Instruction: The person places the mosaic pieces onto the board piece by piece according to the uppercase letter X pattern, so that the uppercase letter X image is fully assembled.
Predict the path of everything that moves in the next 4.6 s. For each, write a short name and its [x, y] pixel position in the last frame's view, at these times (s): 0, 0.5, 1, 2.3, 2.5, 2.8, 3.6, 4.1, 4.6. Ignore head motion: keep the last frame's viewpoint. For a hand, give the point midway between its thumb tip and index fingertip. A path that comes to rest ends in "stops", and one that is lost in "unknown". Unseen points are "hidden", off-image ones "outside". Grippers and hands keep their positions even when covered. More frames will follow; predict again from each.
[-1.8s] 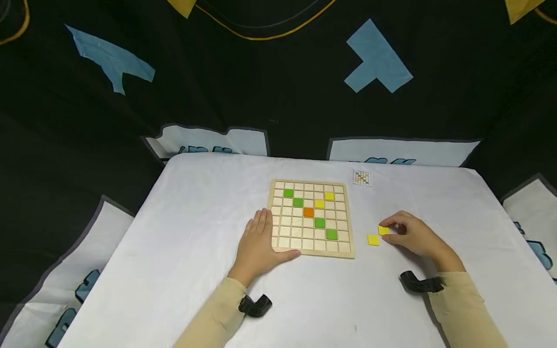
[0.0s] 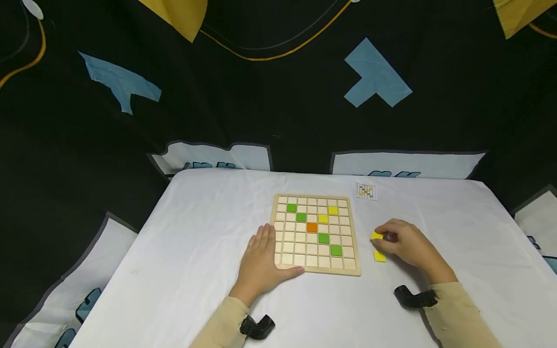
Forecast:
yellow square mosaic tile: [377, 236] [362, 233] [346, 230] [319, 231] [315, 232] [307, 234] [301, 235] stops
right hand: [367, 238] [353, 235] [337, 232] [310, 233] [306, 233] [298, 234] [292, 235] stops

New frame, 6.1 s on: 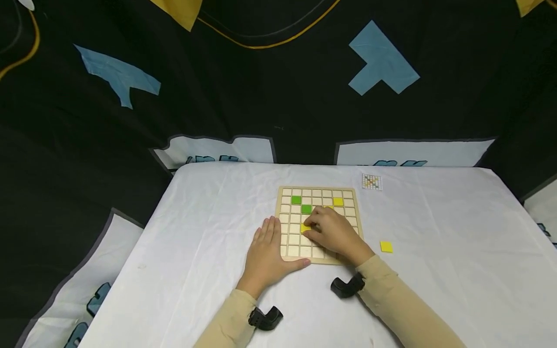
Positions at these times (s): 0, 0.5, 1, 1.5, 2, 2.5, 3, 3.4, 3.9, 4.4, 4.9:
right hand: [297, 229] [298, 229] [300, 230] [318, 228] [345, 228] [369, 236] [377, 244] [377, 247] [376, 246] stops

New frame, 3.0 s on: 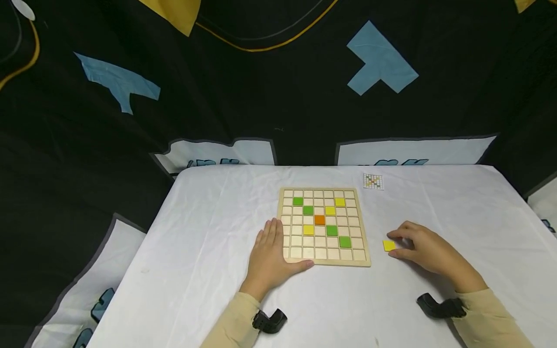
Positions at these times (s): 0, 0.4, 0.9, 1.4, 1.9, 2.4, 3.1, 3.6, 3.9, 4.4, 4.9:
yellow square mosaic tile: [389, 246] [389, 245] [388, 245] [387, 243] [385, 244] [384, 241] [374, 236] [357, 233] [349, 233] [342, 233] [335, 234]
right hand: [380, 244] [379, 247] [379, 246] [378, 244] [377, 243] [375, 240] [363, 235] [348, 233] [339, 233] [333, 233] [326, 234]

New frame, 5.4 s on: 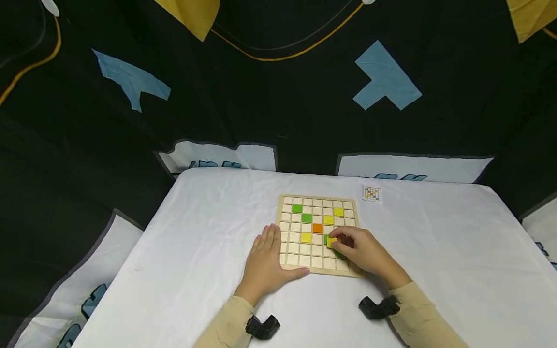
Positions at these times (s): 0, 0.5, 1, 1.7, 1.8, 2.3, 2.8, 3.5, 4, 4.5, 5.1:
yellow square mosaic tile: [332, 243] [322, 242] [316, 243] [312, 243] [311, 244] [309, 244] stops
right hand: [322, 242] [312, 242] [308, 241] [303, 242] [303, 242] [300, 241] stops

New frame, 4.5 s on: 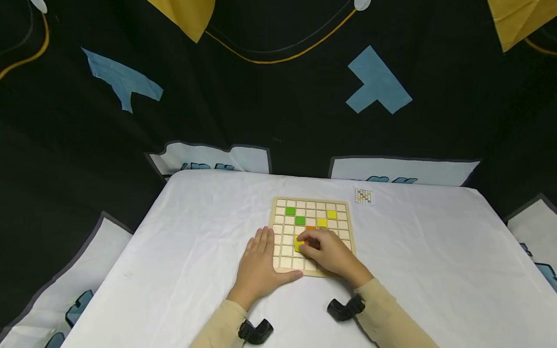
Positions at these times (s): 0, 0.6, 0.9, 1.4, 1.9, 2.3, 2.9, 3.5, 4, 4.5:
yellow square mosaic tile: [299, 246] [299, 246] [298, 246] [296, 246] [294, 247] [291, 248] [289, 250] stops
right hand: [291, 245] [291, 245] [289, 244] [288, 243] [286, 244] [282, 247] stops

